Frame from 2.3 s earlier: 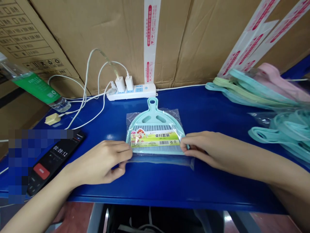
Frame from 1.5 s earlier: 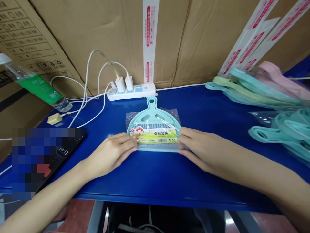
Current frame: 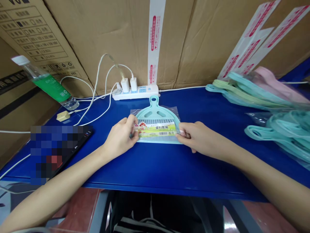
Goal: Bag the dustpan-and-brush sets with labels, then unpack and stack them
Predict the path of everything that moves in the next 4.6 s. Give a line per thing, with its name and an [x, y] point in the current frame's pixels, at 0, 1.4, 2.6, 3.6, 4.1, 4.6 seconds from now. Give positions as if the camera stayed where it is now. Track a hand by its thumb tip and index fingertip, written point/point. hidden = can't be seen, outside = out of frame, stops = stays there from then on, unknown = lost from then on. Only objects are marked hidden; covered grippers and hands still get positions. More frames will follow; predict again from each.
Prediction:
teal dustpan-and-brush set in labeled clear bag: [155, 124] [155, 133] stops
left hand: [134, 133]/[136, 128] [133, 142]/[140, 147] [144, 148]/[152, 146] [138, 148]/[154, 142] [133, 145]/[149, 144] [126, 141]/[142, 142]
right hand: [176, 135]/[186, 137] [183, 138]/[178, 144] [174, 149]/[163, 148] [175, 144]/[166, 147] [177, 145]/[168, 148] [180, 146]/[174, 150]

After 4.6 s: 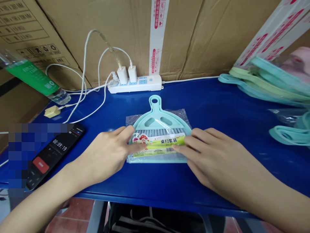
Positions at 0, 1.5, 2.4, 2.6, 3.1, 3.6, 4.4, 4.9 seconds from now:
left hand: [122, 144]/[142, 144] [121, 143]/[134, 150] [141, 152]/[154, 147] [138, 150]/[155, 145] [135, 148]/[151, 146] [127, 144]/[144, 147] [119, 142]/[137, 148] [120, 143]/[135, 149]
right hand: [188, 151]/[180, 154] [206, 145]/[195, 155] [182, 152]/[163, 148] [180, 150]/[159, 146] [190, 149]/[169, 148] [202, 146]/[177, 151] [217, 141]/[188, 149] [215, 139]/[199, 150]

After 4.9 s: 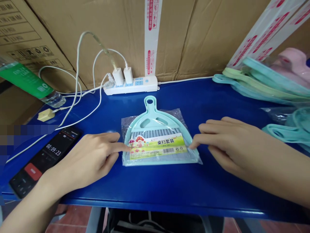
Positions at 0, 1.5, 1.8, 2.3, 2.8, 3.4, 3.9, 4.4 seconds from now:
left hand: [115, 146]/[131, 152] [141, 160]/[149, 158] [142, 159]/[155, 153] [141, 154]/[153, 149] [123, 145]/[145, 149] [112, 146]/[132, 150] [115, 151]/[127, 153] [128, 152]/[128, 153]
right hand: [210, 139]/[195, 150] [194, 139]/[187, 142] [175, 149]/[165, 150] [176, 149]/[167, 152] [189, 149]/[177, 156] [198, 145]/[180, 152] [193, 143]/[182, 151] unknown

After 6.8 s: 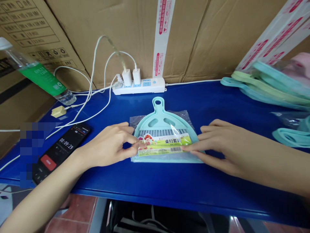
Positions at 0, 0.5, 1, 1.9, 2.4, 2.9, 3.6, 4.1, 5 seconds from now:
left hand: [141, 145]/[142, 151] [135, 144]/[139, 148] [140, 135]/[141, 141] [163, 155]/[163, 147] [158, 150]/[161, 147] [149, 146]/[144, 152] [135, 146]/[134, 151] [138, 140]/[133, 148] [150, 156]/[152, 150]

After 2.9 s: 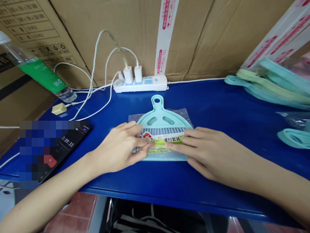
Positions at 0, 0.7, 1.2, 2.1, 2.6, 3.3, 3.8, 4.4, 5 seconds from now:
left hand: [151, 145]/[145, 151] [137, 145]/[136, 149] [139, 139]/[134, 147] [152, 155]/[154, 149] [148, 151]/[152, 149] [148, 150]/[152, 148] [147, 149]/[150, 149] [140, 143]/[139, 147] [153, 151]/[147, 149]
right hand: [183, 150]/[166, 147] [185, 150]/[166, 146] [186, 141]/[171, 145] [176, 147]/[165, 147] [183, 145]/[171, 149] [199, 143]/[181, 149] [204, 141]/[186, 149] [207, 141]/[188, 149] [186, 144]/[170, 147]

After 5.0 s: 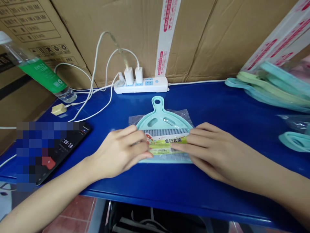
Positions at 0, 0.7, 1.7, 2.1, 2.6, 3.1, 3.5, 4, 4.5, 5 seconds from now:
left hand: [153, 154]/[147, 151] [156, 158]/[161, 150] [157, 159]/[167, 148] [153, 155]/[157, 150] [145, 148]/[147, 146] [142, 147]/[140, 146] [144, 150]/[136, 149] [148, 155]/[141, 154] stops
right hand: [186, 147]/[170, 149] [183, 150]/[170, 151] [182, 151]/[166, 148] [185, 149]/[172, 150] [195, 147]/[181, 154] [205, 146]/[187, 153] [202, 144]/[191, 154] [185, 150]/[168, 151] [189, 147]/[168, 147] [186, 149]/[169, 151]

